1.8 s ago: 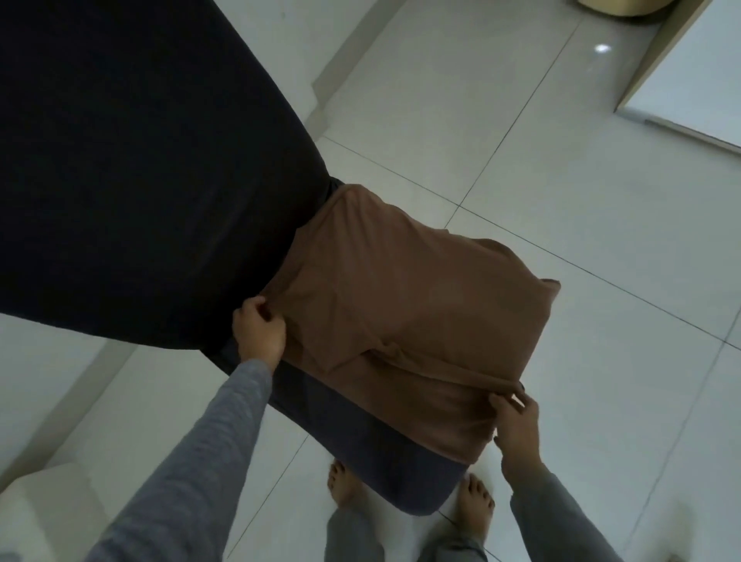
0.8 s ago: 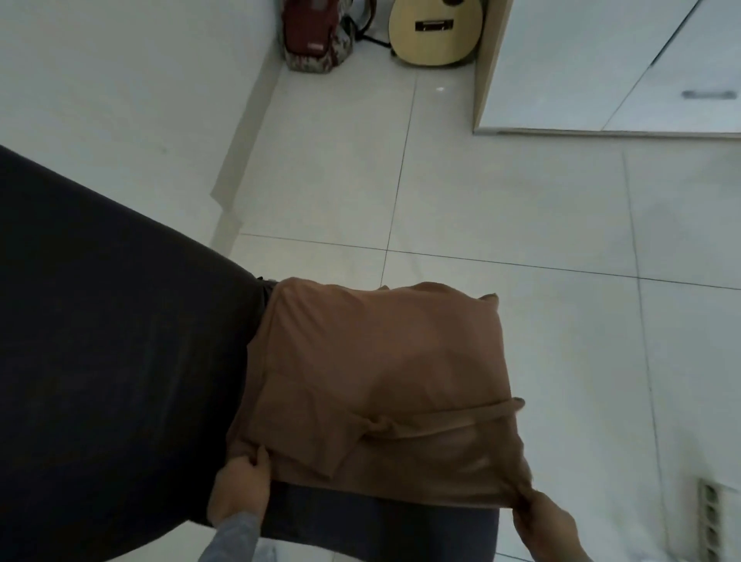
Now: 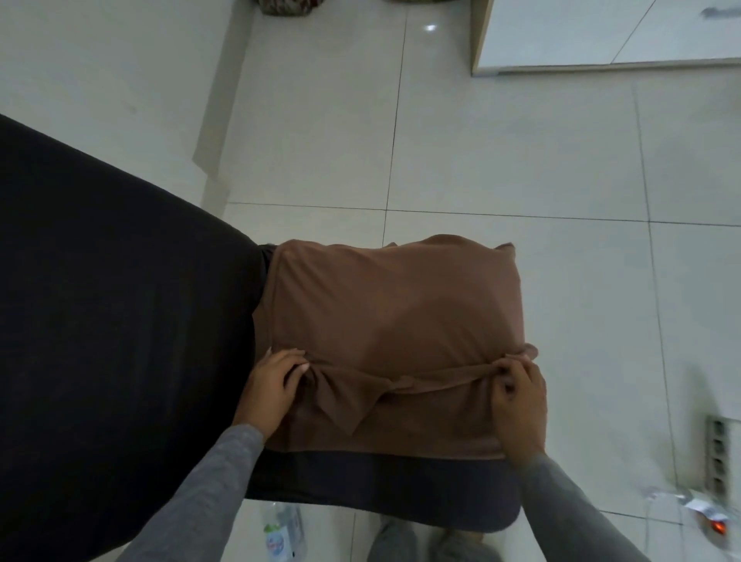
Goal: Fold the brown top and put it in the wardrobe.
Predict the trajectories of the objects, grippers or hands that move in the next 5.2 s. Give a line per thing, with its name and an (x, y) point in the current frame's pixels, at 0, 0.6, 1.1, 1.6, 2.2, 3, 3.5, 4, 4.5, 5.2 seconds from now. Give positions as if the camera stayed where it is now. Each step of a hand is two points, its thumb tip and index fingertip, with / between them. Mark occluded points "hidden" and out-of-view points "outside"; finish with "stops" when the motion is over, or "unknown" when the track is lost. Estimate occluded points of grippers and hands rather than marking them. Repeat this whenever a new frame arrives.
brown top: (391, 348) (392, 344) (395, 341) (392, 340) (394, 341) (402, 333) (409, 333) (419, 317) (417, 325) (411, 334)
left hand: (302, 362)/(304, 364) (293, 309)/(295, 309) (281, 314)/(284, 295) (257, 410)/(256, 408) (275, 377)/(282, 341) (368, 264)/(367, 264) (462, 243)/(452, 264) (490, 216)/(475, 220) (407, 238)/(404, 232) (318, 252)/(329, 231)
right hand: (500, 380)/(493, 369) (516, 350)/(514, 366) (531, 377)/(533, 356) (429, 408)/(435, 375) (485, 389)/(491, 363) (533, 297)/(529, 283) (495, 249)/(476, 248) (514, 229)/(516, 239) (546, 275)/(537, 277) (583, 285)/(572, 286)

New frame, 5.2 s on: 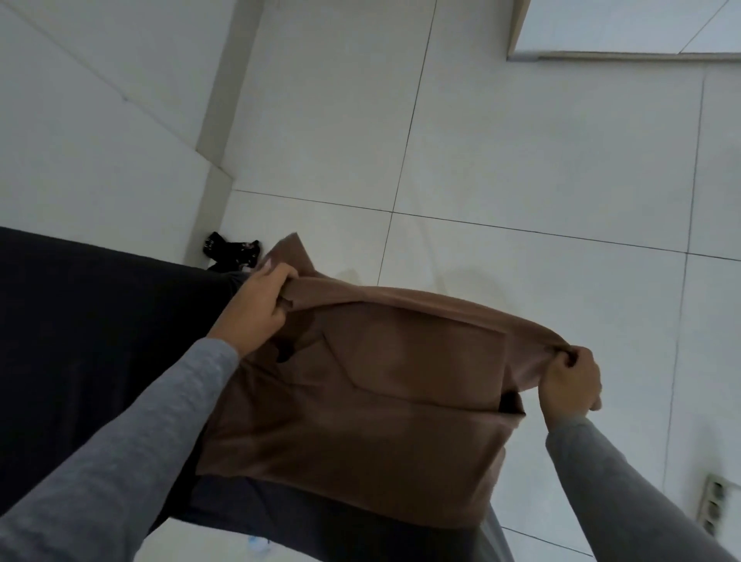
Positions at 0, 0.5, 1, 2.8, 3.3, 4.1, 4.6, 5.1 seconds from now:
brown top: (370, 400) (364, 417) (361, 415) (360, 417) (359, 416) (346, 424) (349, 417) (348, 416)
left hand: (281, 302)/(296, 279) (296, 442)/(298, 418) (274, 361)/(260, 367) (246, 398)/(257, 399) (228, 409)/(232, 423) (274, 352)/(283, 325) (269, 348)/(244, 314) (262, 466)/(267, 440)
right hand: (573, 361)/(563, 356) (563, 414)/(561, 410) (506, 401)/(490, 410) unknown

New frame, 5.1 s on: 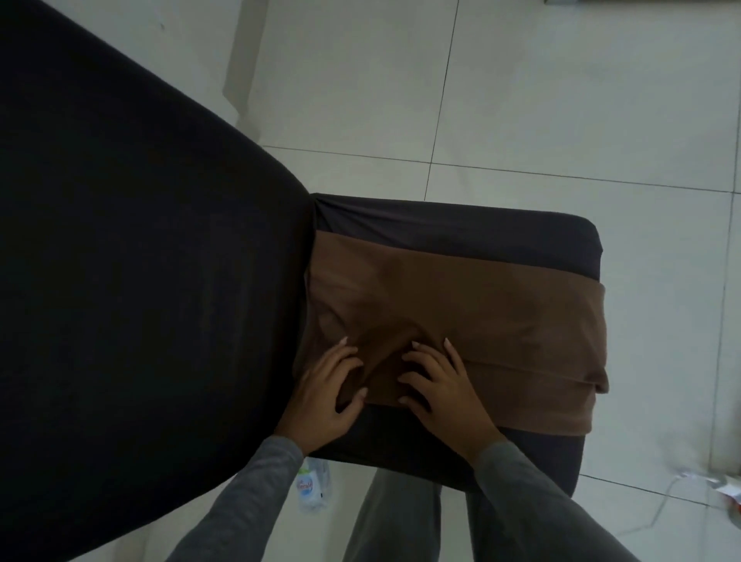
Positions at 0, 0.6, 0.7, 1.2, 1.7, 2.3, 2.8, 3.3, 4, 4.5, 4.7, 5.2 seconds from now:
left hand: (364, 386)/(363, 362) (357, 379)/(364, 363) (351, 362)/(353, 353) (350, 301)/(357, 280) (359, 310)/(335, 274) (357, 349)/(353, 311) (355, 255)/(358, 251) (338, 331)/(338, 304) (338, 309)/(338, 306) (373, 366)/(362, 324) (350, 352)/(354, 343) (331, 276)/(332, 287)
right hand: (403, 395)/(400, 381) (424, 384)/(418, 381) (426, 365)/(425, 364) (434, 328)/(426, 301) (469, 351)/(475, 313) (430, 351)/(419, 319) (450, 267)/(447, 263) (404, 331)/(381, 307) (396, 323)/(397, 308) (396, 324)/(410, 336) (395, 312)/(404, 301) (429, 265)/(424, 265)

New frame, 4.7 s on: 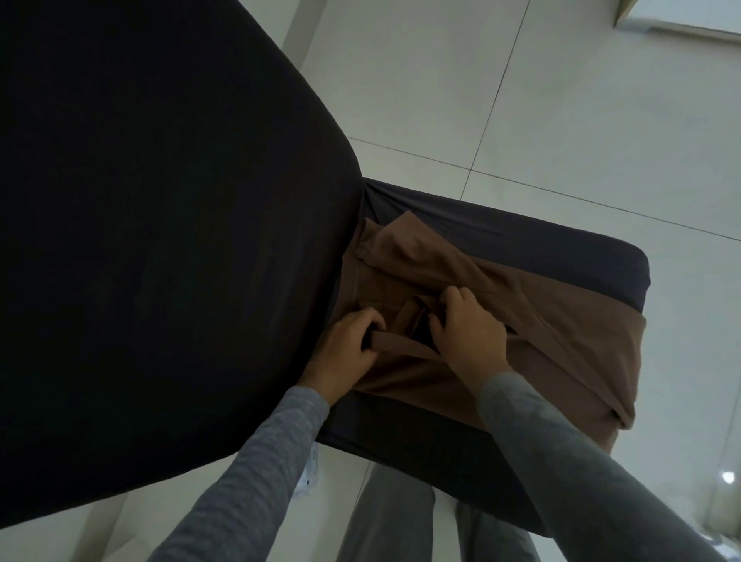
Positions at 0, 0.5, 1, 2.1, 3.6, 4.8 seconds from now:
left hand: (379, 342)/(384, 334) (372, 262)/(372, 274) (362, 280)/(373, 276) (370, 301)/(363, 317) (434, 309)/(448, 292) (355, 342)/(372, 338)
right hand: (430, 310)/(440, 300) (474, 268)/(470, 267) (458, 305)/(456, 291) (476, 339)/(477, 365) (492, 353)/(485, 342) (465, 358)/(470, 345)

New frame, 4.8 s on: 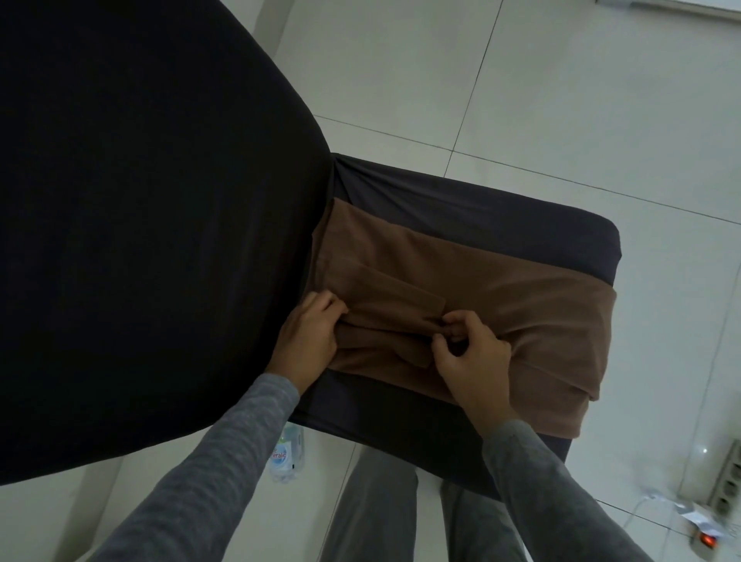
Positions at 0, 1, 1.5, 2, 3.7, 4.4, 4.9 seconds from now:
brown top: (454, 321) (456, 323) (452, 322) (452, 329) (552, 338) (438, 315) (416, 312)
left hand: (326, 320)/(344, 316) (327, 301)/(321, 273) (395, 309)/(386, 269) (567, 352)/(565, 310) outside/(689, 310) (352, 212)/(368, 215) (353, 251)/(348, 198)
right hand: (436, 333)/(440, 320) (449, 324)/(460, 312) (464, 324)/(475, 290) (598, 365)/(563, 375) unknown

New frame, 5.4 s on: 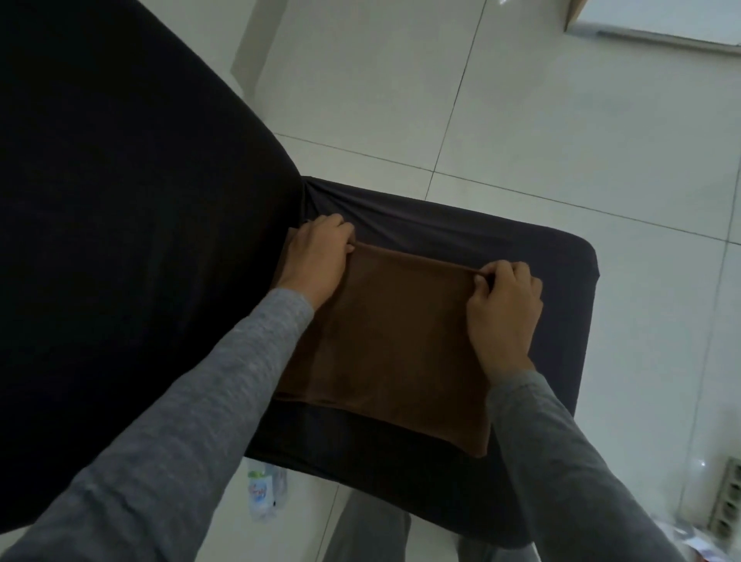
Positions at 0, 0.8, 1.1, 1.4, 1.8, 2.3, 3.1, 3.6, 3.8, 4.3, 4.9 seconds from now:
brown top: (399, 336) (390, 332) (385, 334) (387, 337) (297, 369) hidden hidden hidden hidden hidden outside
left hand: (342, 236)/(345, 243) (323, 314)/(309, 279) (328, 358)/(306, 317) (338, 340)/(312, 314) (268, 277)/(337, 295) unknown
right hand: (486, 275)/(482, 274) (461, 328)/(502, 296) (442, 374)/(481, 337) (468, 338)/(509, 321) (291, 467)/(260, 433) unknown

